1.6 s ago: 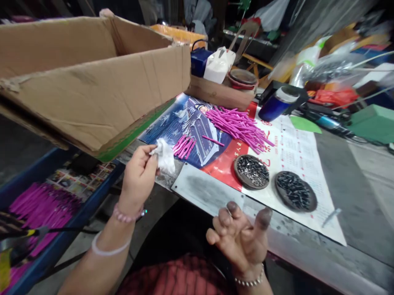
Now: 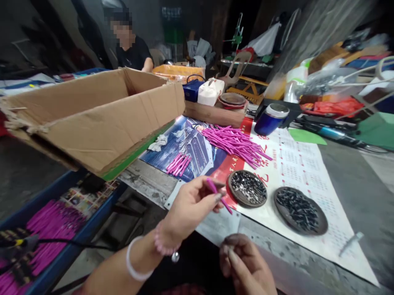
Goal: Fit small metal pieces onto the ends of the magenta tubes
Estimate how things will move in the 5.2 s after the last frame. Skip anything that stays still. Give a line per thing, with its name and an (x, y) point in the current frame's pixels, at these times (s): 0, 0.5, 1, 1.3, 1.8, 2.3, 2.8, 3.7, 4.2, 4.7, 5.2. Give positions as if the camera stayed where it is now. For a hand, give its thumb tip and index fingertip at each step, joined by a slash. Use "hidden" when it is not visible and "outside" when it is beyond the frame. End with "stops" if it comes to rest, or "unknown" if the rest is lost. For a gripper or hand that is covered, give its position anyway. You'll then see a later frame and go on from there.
magenta tube: (219, 196) (207, 243) (203, 260) (197, 260) (194, 258) (197, 259) (204, 266) (205, 271) (203, 269) (207, 269) (210, 269)
small dark metal pin: hidden hidden hidden hidden hidden (252, 186) (220, 257) (213, 271) (214, 272) (216, 272) (216, 269)
left hand: (221, 192)/(226, 187) (212, 246)/(207, 242) (209, 263)/(215, 272) (202, 259)/(207, 267) (199, 259)/(204, 266) (202, 260)/(205, 268) (209, 266)/(212, 275) (204, 271)/(206, 281) (198, 267)/(201, 283) (202, 268)/(208, 274) (206, 264)/(208, 276)
right hand: (229, 249)/(224, 245) (229, 250)/(226, 248) (225, 256)/(220, 257) (254, 196)/(254, 197) (249, 186)/(251, 192) (252, 187)/(252, 192) (222, 254)/(229, 268) (213, 265)/(218, 280) (210, 272)/(213, 289) (213, 279)/(210, 279) (220, 279)/(214, 286)

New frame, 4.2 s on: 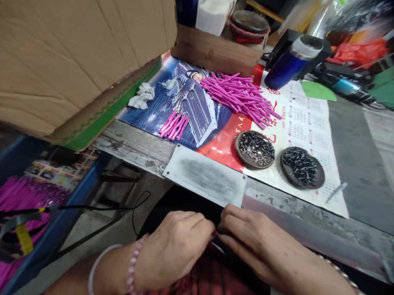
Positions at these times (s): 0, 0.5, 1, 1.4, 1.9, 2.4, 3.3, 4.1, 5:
magenta tube: (214, 234) (218, 234) (222, 234) (222, 232) (223, 229) (228, 238) (224, 253) (219, 235) (241, 220)
small dark metal pin: (227, 236) (227, 235) (228, 233) (229, 231) (230, 229) (234, 239) hidden hidden (245, 215)
left hand: (208, 232)/(210, 243) (213, 234)/(219, 236) (218, 231)/(218, 238) (218, 231)/(214, 242) (218, 228)/(220, 231) (224, 237)/(227, 236) (214, 247)/(232, 258) (212, 234)/(223, 237) (250, 224)/(241, 223)
right hand: (221, 235)/(224, 248) (225, 241)/(220, 239) (232, 240)/(225, 246) (230, 235)/(227, 245) (228, 239)/(223, 231) (235, 232)/(248, 249) (264, 173)/(256, 169) (249, 161)/(251, 167) (253, 233)/(251, 226)

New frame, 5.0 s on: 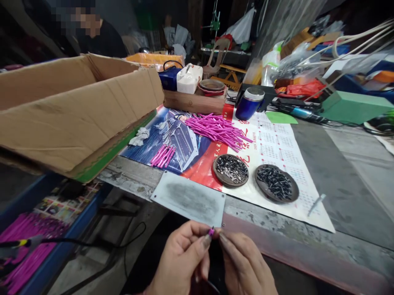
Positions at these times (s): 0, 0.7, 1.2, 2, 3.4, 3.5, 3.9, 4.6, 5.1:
magenta tube: (211, 234) (210, 237) (210, 238) (217, 256) (175, 205) (174, 202) (187, 202) (208, 230) hidden
tiny silver metal piece: (217, 233) (213, 236) (212, 236) (218, 255) hidden hidden hidden (210, 226) hidden
left hand: (212, 233)/(214, 238) (212, 240)/(213, 237) (207, 246)/(210, 247) (206, 262)/(210, 278) (162, 208)/(175, 209) (166, 202)/(177, 206) (180, 200)/(191, 207) (206, 230)/(209, 228) (206, 242)/(212, 240)
right hand: (226, 249)/(216, 236) (215, 241)/(214, 239) (212, 243)/(211, 243) (217, 252)/(211, 264) (250, 228)/(250, 226) (249, 225)/(248, 224) (252, 229)/(249, 226) (208, 233)/(206, 231) (211, 233)/(210, 248)

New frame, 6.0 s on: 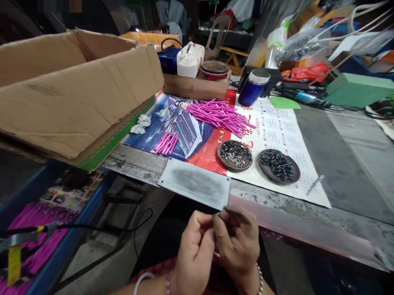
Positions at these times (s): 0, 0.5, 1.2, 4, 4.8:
magenta tube: hidden (214, 224) (213, 218) (174, 145) (174, 145)
magenta tube: hidden hidden hidden (254, 182) (211, 221)
left hand: (213, 224)/(219, 227) (212, 227)/(221, 225) (207, 223)/(216, 221) (250, 169)/(246, 166) (213, 222)/(220, 226)
right hand: (219, 215)/(224, 208) (230, 207)/(222, 216) (220, 210)/(220, 221) unknown

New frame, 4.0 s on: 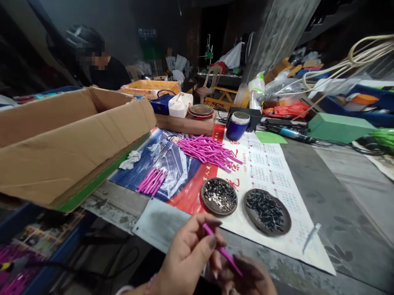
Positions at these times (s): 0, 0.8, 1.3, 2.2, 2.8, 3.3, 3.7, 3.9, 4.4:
magenta tube: (222, 250) (185, 294) (177, 288) (183, 233) (189, 251) (199, 280) (195, 288) (194, 291) (195, 293)
small dark metal pin: hidden hidden hidden (196, 225) (195, 256) (211, 274) (198, 287) (196, 288) (203, 294)
left hand: (217, 232)/(219, 224) outside (185, 289)/outside (194, 229)/(199, 231) (202, 256)/(198, 269) (196, 279)/(200, 291) (192, 288)/outside stops

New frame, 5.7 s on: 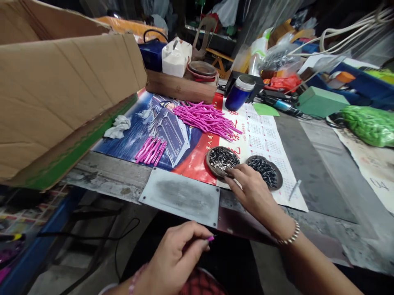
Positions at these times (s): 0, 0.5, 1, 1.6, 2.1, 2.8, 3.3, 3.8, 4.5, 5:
magenta tube: (208, 240) (207, 236) (208, 223) (220, 225) (219, 226) (219, 233) (224, 242) (224, 243) (220, 241) (217, 236)
small dark metal pin: hidden hidden (212, 219) (223, 219) (222, 219) hidden hidden hidden hidden hidden
tiny silver metal piece: hidden hidden hidden (227, 226) (231, 231) (222, 233) (226, 241) (225, 242) (221, 240) (219, 235)
left hand: (204, 238)/(214, 244) (203, 234)/(211, 239) (207, 222)/(212, 225) (225, 228)/(223, 230) (223, 227)/(222, 228) (215, 239)/(222, 243) (215, 251)/(227, 255) (214, 255)/(229, 251) (212, 251)/(223, 258) (209, 244)/(219, 244)
right hand: (227, 177)/(225, 176) (221, 177)/(223, 178) (223, 200)/(228, 207) (235, 232)/(230, 232) (232, 233)/(229, 228) (221, 240)/(221, 242) (223, 245)/(222, 243) (224, 248)/(222, 239) (224, 244)/(216, 238) (217, 237)/(214, 238)

